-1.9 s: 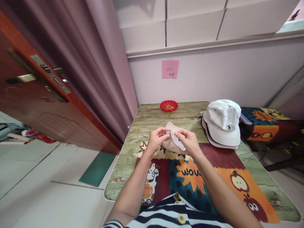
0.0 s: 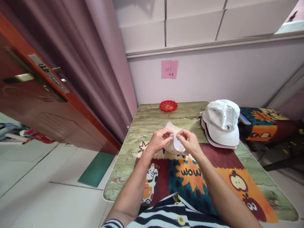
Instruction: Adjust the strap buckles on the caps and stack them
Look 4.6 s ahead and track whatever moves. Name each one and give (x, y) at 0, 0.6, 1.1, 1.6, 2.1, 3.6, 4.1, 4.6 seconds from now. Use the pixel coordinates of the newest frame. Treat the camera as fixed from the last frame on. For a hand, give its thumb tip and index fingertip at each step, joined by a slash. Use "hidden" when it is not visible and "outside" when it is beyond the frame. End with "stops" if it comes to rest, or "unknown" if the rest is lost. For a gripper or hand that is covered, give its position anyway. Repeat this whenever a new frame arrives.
beige baseball cap: (174, 140) (174, 140) (174, 140) (174, 141) (174, 141) (175, 143) (176, 145) (175, 152)
left hand: (172, 139)/(174, 134) (170, 138)/(172, 134) (171, 138)/(173, 135) (173, 139)/(174, 136) (173, 139)/(175, 137) (168, 140)/(167, 139) (165, 139)/(167, 136) (161, 125)/(170, 126)
right hand: (176, 136)/(177, 138) (177, 137)/(177, 139) (177, 138)/(177, 139) (176, 138)/(177, 140) (176, 138)/(177, 140) (186, 152)/(184, 143) (189, 142)/(186, 142) (192, 146)/(184, 150)

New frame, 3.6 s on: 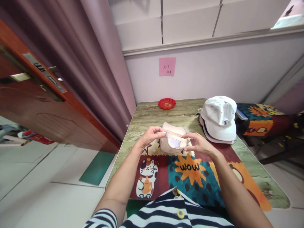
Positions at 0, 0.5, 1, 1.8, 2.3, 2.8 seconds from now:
beige baseball cap: (173, 139) (174, 141) (173, 148) (184, 125) (222, 112) (223, 114)
left hand: (166, 136)/(165, 136) (164, 135)/(165, 133) (159, 122)/(168, 123) (156, 133)/(166, 134) (171, 147)/(172, 148) (166, 142)/(164, 139)
right hand: (184, 148)/(182, 139) (187, 138)/(184, 138) (189, 142)/(182, 146) (204, 126)/(203, 126) (233, 123)/(235, 126) unknown

